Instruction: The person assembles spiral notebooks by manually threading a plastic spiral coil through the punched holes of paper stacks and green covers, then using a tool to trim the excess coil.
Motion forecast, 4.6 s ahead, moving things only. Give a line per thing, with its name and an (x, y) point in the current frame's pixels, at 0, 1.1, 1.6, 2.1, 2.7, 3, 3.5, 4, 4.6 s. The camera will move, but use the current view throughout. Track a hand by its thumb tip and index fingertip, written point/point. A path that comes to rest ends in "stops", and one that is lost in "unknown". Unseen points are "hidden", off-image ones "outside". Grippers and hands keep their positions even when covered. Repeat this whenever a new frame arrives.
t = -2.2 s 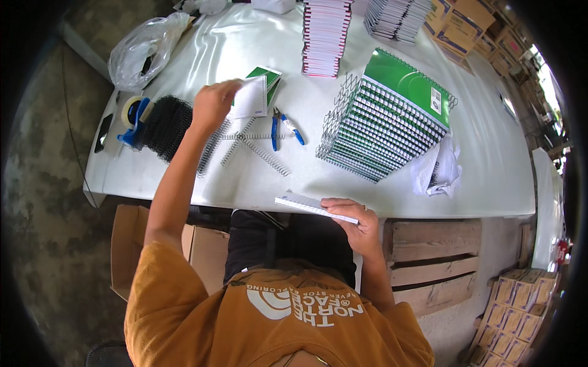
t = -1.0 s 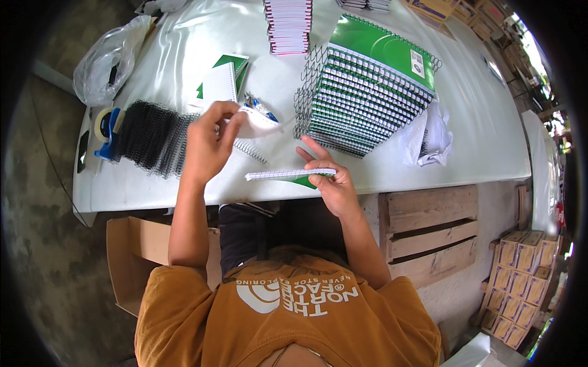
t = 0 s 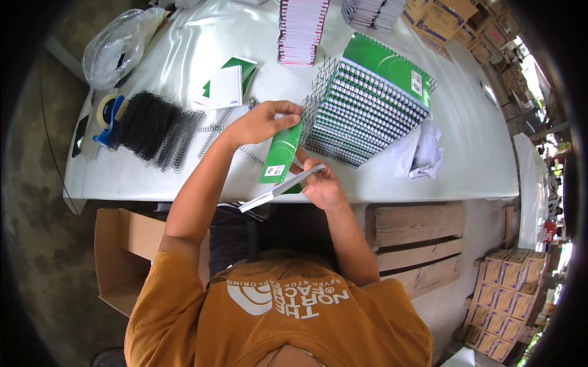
punched paper stack with green cover: hidden (311, 159) (298, 160) (302, 172) (283, 164) (283, 164) (284, 163) (285, 162) (289, 165)
blue-handled cutting pliers: (251, 104) (261, 113) (225, 85) stops
black spiral coil: (250, 154) (250, 154) (250, 154) (250, 154) (216, 163) (204, 167) (188, 172) (196, 172) (204, 170)
black spiral coil: (213, 128) (213, 128) (213, 128) (213, 128) (213, 128) (213, 128) (214, 139) (217, 135) (229, 135)
left hand: (300, 119)/(301, 115) (254, 119)/(243, 119) (238, 87)/(225, 77) (273, 175)/(279, 156) (190, 125)/(185, 124) (201, 126)/(196, 132) (197, 127)/(196, 141) (202, 129)/(208, 145) (208, 127)/(216, 137)

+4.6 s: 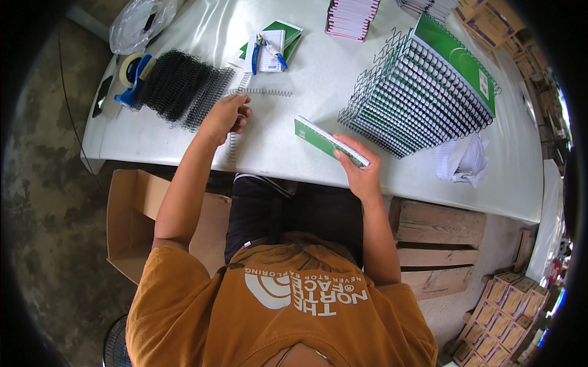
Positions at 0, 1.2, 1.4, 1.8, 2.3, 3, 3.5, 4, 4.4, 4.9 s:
punched paper stack with green cover: (331, 142) (316, 146) (316, 148) (311, 150) (312, 152) (298, 165) (289, 179) (291, 169) (297, 164) (289, 154)
black spiral coil: (234, 136) (258, 123) (262, 127) (223, 144) (258, 130) (256, 130) (226, 139) (265, 144) (263, 137) (257, 123)
left hand: (243, 90)/(251, 102) (276, 131)/(280, 119) (276, 128)/(285, 112) (271, 130)/(274, 132) (271, 143)/(278, 127) (280, 209)/(273, 158) (287, 181)/(244, 113) (294, 199)/(284, 143) (314, 181)/(286, 102) (319, 176)/(298, 133)
right hand: (337, 152)/(335, 137) (321, 156)/(316, 139) (321, 156)/(317, 140) (319, 161)/(313, 145) (316, 161)/(311, 144) (306, 175)/(298, 156) (291, 176)/(284, 159) (290, 179)/(300, 139) (291, 171)/(304, 152) (289, 169)/(288, 146)

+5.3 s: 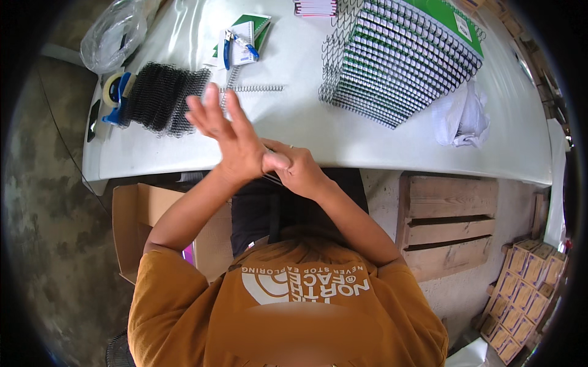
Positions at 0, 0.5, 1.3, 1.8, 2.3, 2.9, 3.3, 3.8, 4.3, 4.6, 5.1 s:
punched paper stack with green cover: (268, 151) (255, 141) (270, 151) (239, 192) (256, 164) (226, 199) (241, 173) (317, 127) (312, 132) (319, 144) (324, 145)
green cover with barcode: hidden hidden hidden (239, 189) (256, 159) (225, 197) (240, 170) (280, 147) (312, 129) (316, 140) (320, 140)
black spiral coil: (221, 123) (237, 132) (210, 138) hidden hidden hidden hidden (260, 108) (254, 120) (242, 141) (280, 135)
left hand: (297, 185)/(261, 115) (294, 195)/(278, 150) (285, 151)/(287, 114) (249, 8)/outside outside outside outside (270, 110)/(273, 100) (265, 112)/(268, 108) (263, 120)/(266, 137) (298, 151)/(304, 132)
right hand: (270, 163)/(261, 137) (271, 159)/(261, 138) (274, 156)/(269, 139) (253, 207)/(238, 193) (273, 176)/(265, 158) (243, 209)/(223, 197) (268, 172)/(246, 162) (329, 133)/(326, 120) (324, 144)/(318, 130) (333, 153)/(327, 140) (338, 153)/(333, 143)

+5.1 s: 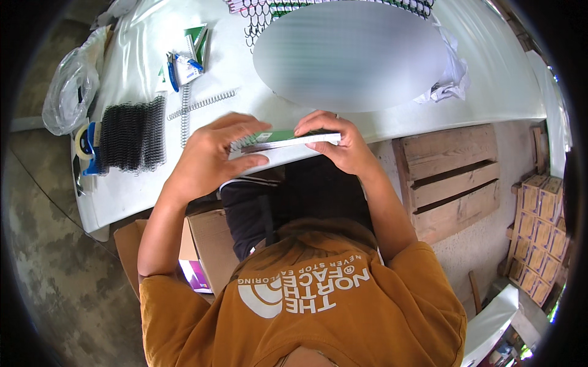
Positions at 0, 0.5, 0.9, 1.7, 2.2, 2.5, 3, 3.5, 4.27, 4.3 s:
punched paper stack with green cover: (290, 140) (309, 138) (311, 141) (305, 135) (287, 141) (282, 145) (267, 139) (256, 134) (219, 213) (221, 217)
green cover with barcode: (285, 136) hidden hidden (305, 125) (289, 121) (284, 121) hidden hidden hidden hidden
black spiral coil: (241, 144) (272, 158) (272, 158) (264, 139) (255, 135) (255, 138) (250, 117) (207, 118) (187, 204) (191, 206)
left hand: (264, 156)/(265, 134) (276, 158)/(282, 140) (280, 163)/(283, 144) (287, 150)/(278, 135) (288, 147)/(273, 122) (285, 147)/(270, 119) (259, 122)/(253, 120) (210, 126)/(207, 115) (209, 212)/(216, 206) (212, 216)/(219, 210)
right hand: (309, 144)/(301, 135) (331, 131)/(341, 114) (337, 127)/(345, 110) (334, 131)/(353, 106) (311, 132)/(332, 105) (295, 129)/(312, 92) (284, 119)/(300, 84) (289, 128)/(292, 109) (261, 199)/(261, 189) (264, 203)/(263, 192)

